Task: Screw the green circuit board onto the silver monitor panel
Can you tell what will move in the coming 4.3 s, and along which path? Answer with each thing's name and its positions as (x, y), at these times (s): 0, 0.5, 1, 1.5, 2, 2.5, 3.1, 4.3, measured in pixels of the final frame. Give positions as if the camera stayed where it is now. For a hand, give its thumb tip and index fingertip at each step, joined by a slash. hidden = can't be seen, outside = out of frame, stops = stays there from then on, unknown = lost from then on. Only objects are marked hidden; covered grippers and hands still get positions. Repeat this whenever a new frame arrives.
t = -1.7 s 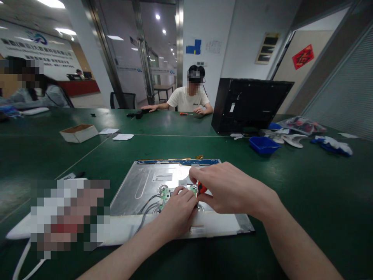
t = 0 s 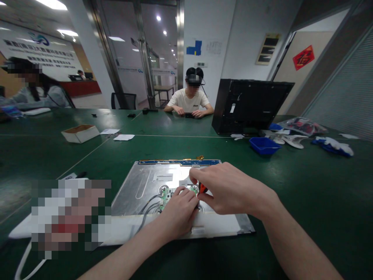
orange-handled screwdriver: (202, 189) (202, 188) (201, 189) (201, 189) (206, 185) (223, 166) (225, 217) (222, 224)
silver monitor panel: (179, 199) (179, 199) (179, 199) (179, 199) (179, 199) (179, 199) (170, 203) (172, 203)
left hand: (197, 208)/(202, 206) (197, 207)/(201, 206) (196, 207)/(201, 206) (196, 208)/(200, 206) (196, 208)/(199, 208) (198, 210)/(200, 203) (118, 232)/(126, 213) (124, 255)/(131, 222)
right hand: (203, 194)/(198, 187) (202, 191)/(200, 186) (203, 195)/(199, 188) (202, 193)/(199, 188) (205, 188)/(202, 182) (213, 168)/(221, 166) (224, 215)/(220, 209) (218, 223)/(216, 207)

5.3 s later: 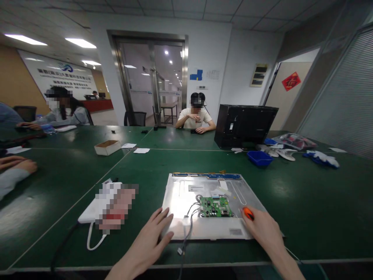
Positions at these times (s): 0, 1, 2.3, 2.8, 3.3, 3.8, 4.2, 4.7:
orange-handled screwdriver: (249, 214) (273, 205) (288, 188) (273, 187) (274, 187) (289, 194) (291, 193) hidden
silver monitor panel: (213, 204) (244, 197) (266, 193) (272, 191) (275, 188) (280, 186) (279, 185) hidden
green circuit board: (215, 207) (247, 200) (271, 196) (274, 193) (278, 190) (283, 187) (282, 186) hidden
left hand: (171, 233)/(174, 214) (214, 233)/(215, 209) (252, 224)/(244, 204) (261, 224)/(252, 201) (264, 220)/(256, 199) (270, 217)/(259, 194) (271, 217)/(251, 192) (272, 215)/(257, 192)
right hand: (243, 212)/(243, 215) (268, 207)/(266, 206) (283, 188)/(284, 192) (267, 187)/(270, 189) (271, 188)/(269, 186) (282, 195)/(280, 192) (284, 194)/(284, 196) unknown

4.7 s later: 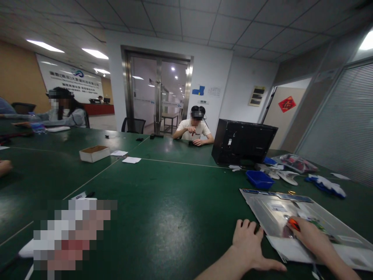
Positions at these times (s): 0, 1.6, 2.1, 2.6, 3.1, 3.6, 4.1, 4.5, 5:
orange-handled screwdriver: hidden hidden (217, 268) outside outside outside (222, 258) (210, 239) (212, 237)
silver monitor panel: hidden hidden (272, 251) (195, 257) (181, 258) (178, 256) (174, 252) stops
green circuit board: hidden hidden (283, 256) (202, 260) (187, 260) (183, 258) (178, 254) stops

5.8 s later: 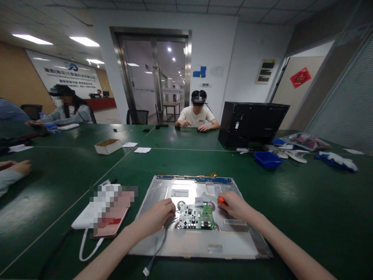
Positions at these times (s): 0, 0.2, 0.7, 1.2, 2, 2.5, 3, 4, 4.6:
orange-handled screwdriver: (222, 201) (223, 201) (199, 193) (188, 189) (221, 226) (218, 207) (223, 233) (265, 215) (236, 215)
green circuit board: (196, 217) (196, 217) (196, 217) (196, 217) (195, 215) (194, 202) (195, 216) (197, 217) (199, 213)
left hand: (172, 212)/(175, 217) (170, 214)/(175, 217) (168, 216)/(173, 216) (178, 194)/(180, 195) (177, 199)/(181, 195) (178, 199)/(181, 195) (178, 200)/(181, 197) (182, 226)/(187, 205) (187, 208)/(187, 203)
right hand: (220, 203)/(221, 207) (220, 203)/(221, 207) (200, 195)/(198, 197) (189, 195)/(187, 194) (217, 220)/(205, 214) (213, 206)/(205, 203) (224, 233)/(206, 216) (249, 200)/(235, 194) (240, 196)/(231, 211)

